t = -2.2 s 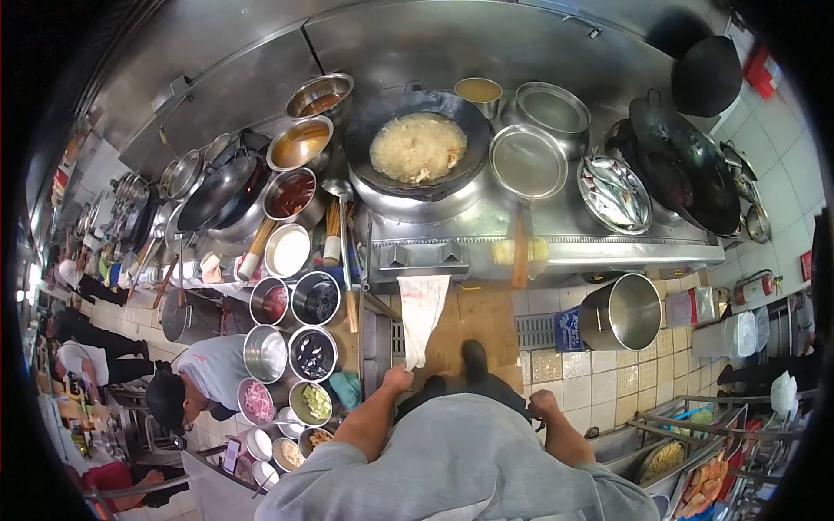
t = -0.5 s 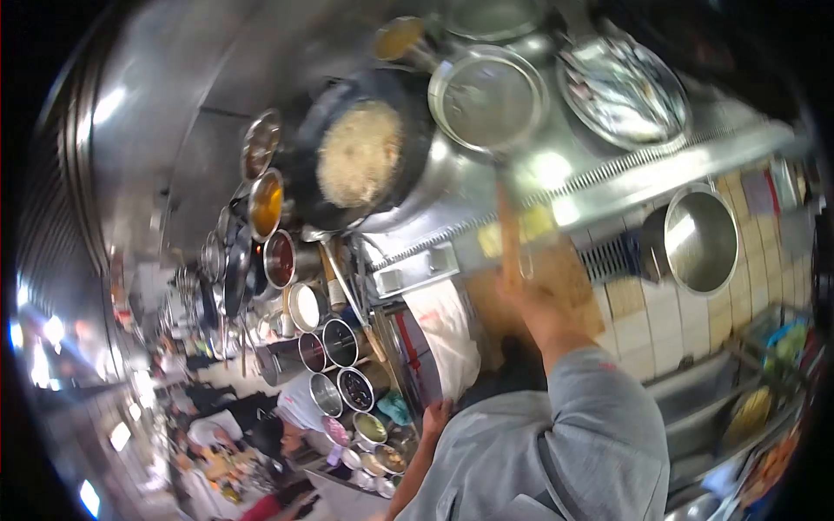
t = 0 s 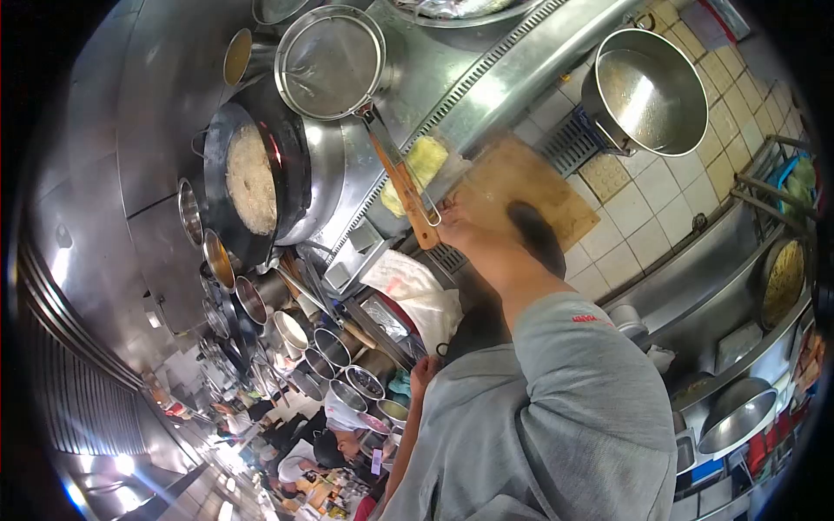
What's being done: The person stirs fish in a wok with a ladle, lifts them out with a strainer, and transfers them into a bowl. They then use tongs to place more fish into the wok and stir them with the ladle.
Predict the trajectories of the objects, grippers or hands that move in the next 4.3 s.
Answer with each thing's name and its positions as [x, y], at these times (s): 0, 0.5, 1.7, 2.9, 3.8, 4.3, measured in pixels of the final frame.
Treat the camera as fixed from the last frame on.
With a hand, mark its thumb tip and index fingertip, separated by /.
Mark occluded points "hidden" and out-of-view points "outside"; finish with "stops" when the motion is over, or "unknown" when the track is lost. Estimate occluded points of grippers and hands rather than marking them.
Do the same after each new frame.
white cloth towel: [420, 293] [419, 291] [419, 273] [412, 260] [401, 244] [401, 244]
left hand: [434, 356]/[434, 366] [433, 352]/[432, 364] [452, 334]/[449, 332] [435, 326]/[430, 326] [450, 333]/[451, 330] [466, 352]/[467, 351]
right hand: [455, 202]/[447, 199] [435, 213]/[436, 202] [608, 290]/[611, 289] [570, 335]/[571, 330] [574, 347]/[580, 344] [577, 330]/[579, 323]

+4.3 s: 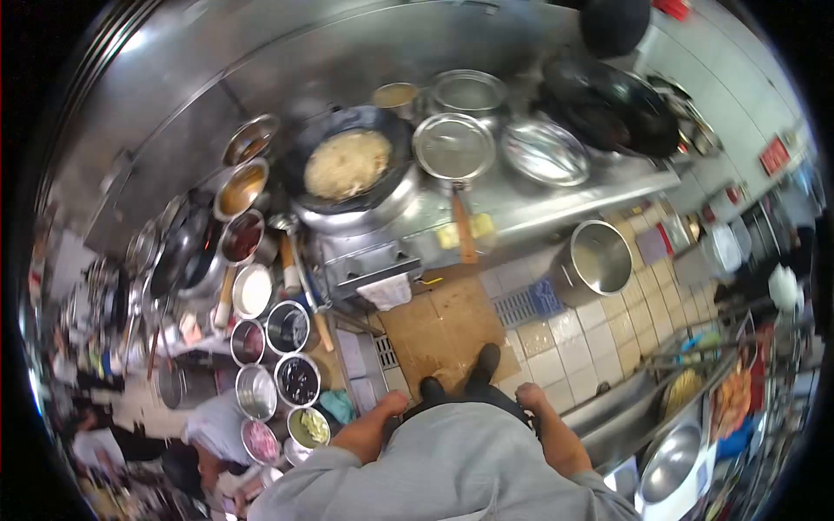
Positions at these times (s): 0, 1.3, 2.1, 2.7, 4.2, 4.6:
wire strainer with wooden handle: [453, 151] [453, 151] [453, 151] [453, 151] [431, 91] [434, 97]
fine mesh skimmer with metal handle: [453, 147] [453, 147] [453, 147] [453, 147] [493, 99] [514, 78]
left hand: [405, 404]/[403, 406] [406, 388]/[407, 390] [406, 387]/[408, 388] [435, 349]/[436, 350] [474, 190]/[459, 179] [468, 197]/[454, 189]
right hand: [516, 400]/[518, 397] [516, 402]/[516, 400] [516, 403]/[518, 404] [513, 344]/[513, 341] [535, 162]/[534, 149] [550, 163]/[551, 151]

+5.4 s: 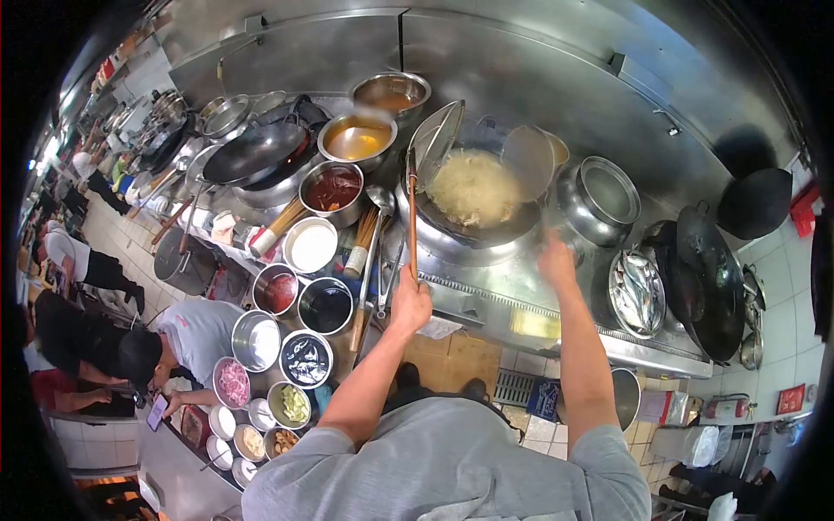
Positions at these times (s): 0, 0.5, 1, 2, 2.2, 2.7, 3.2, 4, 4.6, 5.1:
wire strainer with wooden handle: [434, 146] [431, 142] [426, 136] [414, 137] [413, 145] [458, 165] [455, 165] [439, 214] [437, 125] [420, 137]
fine mesh skimmer with metal handle: [528, 164] [504, 183] [485, 189] [516, 196] [525, 188] [509, 142] [504, 128] [564, 191] [508, 155] [478, 188]
batch of fried fish: [474, 189] [463, 185] [457, 184] [477, 187] [487, 182] [467, 157] [460, 159] [450, 136] [441, 120] [428, 131]
left hand: [422, 284]/[409, 262] [420, 284]/[409, 265] [425, 276]/[410, 255] [422, 275]/[417, 260] [425, 279]/[419, 265] [459, 286]/[462, 273] [464, 294]/[465, 276] [446, 283]/[455, 270] [436, 257]/[445, 240] [419, 261]/[430, 248]
right hand: [548, 254]/[556, 227] [556, 251]/[556, 233] [556, 249]/[549, 236] [579, 271]/[572, 256] [585, 271]/[580, 254] [570, 242]/[566, 216] [558, 250]/[555, 217] [576, 244]/[583, 218] [557, 232]/[556, 211] [544, 252]/[539, 236]

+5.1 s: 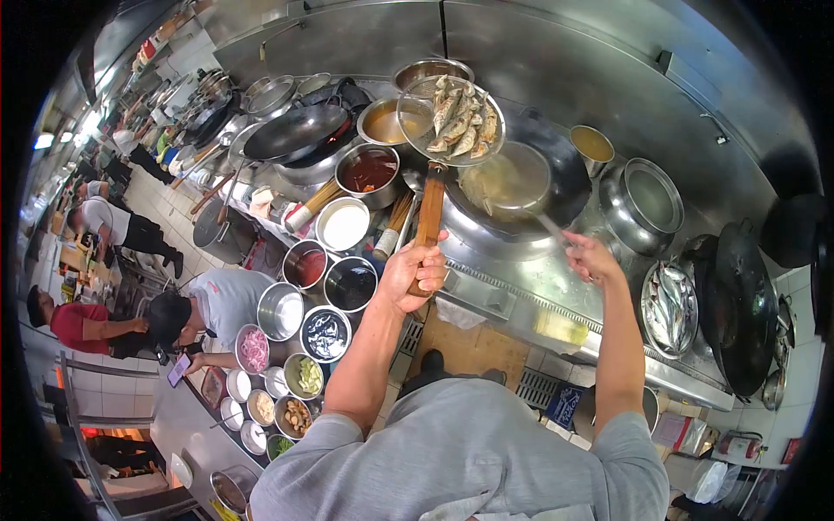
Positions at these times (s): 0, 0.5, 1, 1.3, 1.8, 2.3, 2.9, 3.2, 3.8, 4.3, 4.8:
wire strainer with wooden handle: [450, 124] [446, 126] [471, 147] [506, 160] [506, 163] [487, 151] [460, 111] [455, 116] [456, 141] [511, 168] [519, 165]
fine mesh skimmer with metal handle: [513, 180] [515, 182] [576, 154] [538, 138] [539, 116] [576, 120] [549, 169] [507, 172] [567, 167] [556, 127] [629, 140]
batch of fried fish: [463, 119] [459, 120] [480, 142] [510, 153] [513, 159] [495, 146] [469, 107] [463, 110] [467, 136] [520, 166] [529, 161]
left hand: [433, 248]/[447, 236] [430, 256]/[440, 240] [462, 262]/[471, 251] [496, 266]/[502, 257] [491, 272]/[500, 262] [467, 267]/[479, 255] [451, 233]/[461, 222] [443, 239]/[455, 227] [433, 259]/[447, 247] [475, 277]/[489, 269] [467, 289]/[488, 276]
right hand: [572, 253]/[570, 236] [580, 257]/[574, 242] [623, 256]/[625, 236] [583, 249]/[589, 222] [579, 254]/[587, 220] [603, 247]/[612, 221] [568, 249]/[572, 227] [541, 255]/[548, 234] [595, 274]/[603, 253] [601, 266]/[609, 234] [634, 275]/[645, 252]

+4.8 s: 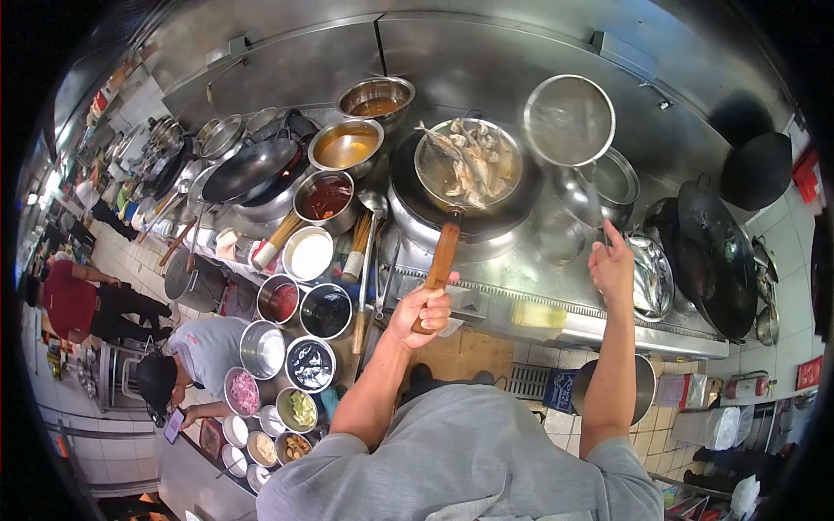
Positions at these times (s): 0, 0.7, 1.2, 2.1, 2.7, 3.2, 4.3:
wire strainer with wooden handle: [468, 167] [523, 162] [582, 226] [573, 232] stops
fine mesh skimmer with metal handle: [569, 122] [582, 222] [568, 247] [572, 236] stops
metal tongs: [386, 276] [386, 276] [386, 276] [387, 271] [374, 269] [534, 272] [670, 292]
batch of fried fish: [477, 160] [533, 160] [588, 223] [579, 229] stops
left hand: [438, 291]/[456, 276] [503, 292]/[520, 278] [566, 309]/[576, 306] [394, 298]/[373, 294] [377, 319]/[368, 313] [434, 293]/[439, 278] [458, 402]/[450, 402]
right hand: [597, 247]/[604, 223] [577, 311]/[585, 294] [563, 323]/[563, 313] [546, 377]/[544, 379] [445, 359]/[448, 354] [494, 274]/[494, 270] [679, 314]/[680, 319]

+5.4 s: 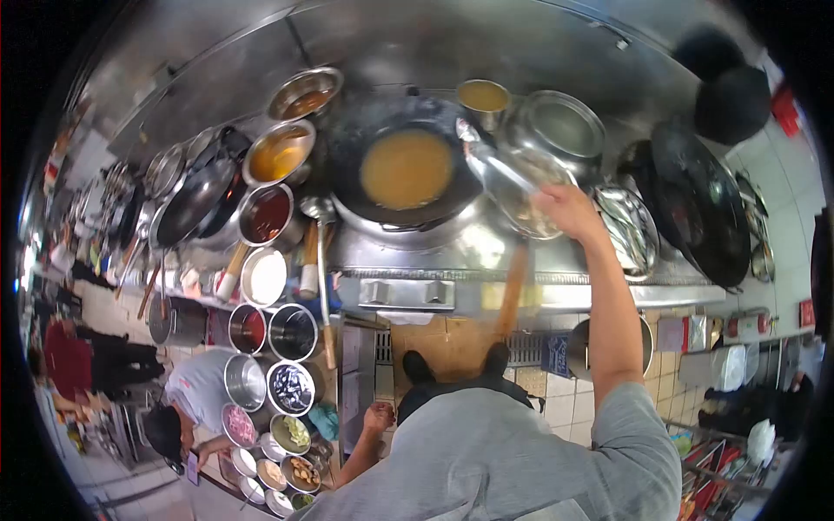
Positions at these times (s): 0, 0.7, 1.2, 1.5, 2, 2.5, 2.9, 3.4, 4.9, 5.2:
metal tongs: [502, 165] [413, 164] [660, 251] [654, 245] [670, 237] [434, 171] [416, 166] [648, 255] [568, 174] [442, 155]
raw silver fish: [470, 141] [382, 176] hidden hidden hidden hidden hidden hidden hidden hidden
raw silver fish: hidden hidden hidden [652, 229] [668, 224] [416, 168] [385, 178] hidden hidden hidden
raw silver fish: hidden hidden hidden hidden hidden hidden hidden [626, 242] [520, 136] [413, 144]
left hand: [389, 406]/[392, 411] [386, 437]/[390, 436] [416, 421]/[413, 429] [432, 415]/[428, 422] [415, 442]/[412, 441] [382, 423]/[384, 426] [389, 449]/[392, 451] [449, 366]/[439, 347] [463, 346]/[454, 320] [428, 384]/[414, 366]
right hand: [540, 197]/[542, 195] [435, 181]/[450, 182] [677, 283]/[677, 281] [671, 273]/[668, 273] [676, 261]/[678, 262] [467, 185]/[476, 184] [446, 181]/[448, 181] [677, 277]/[679, 265] [603, 202]/[607, 182] [469, 166]/[481, 157]

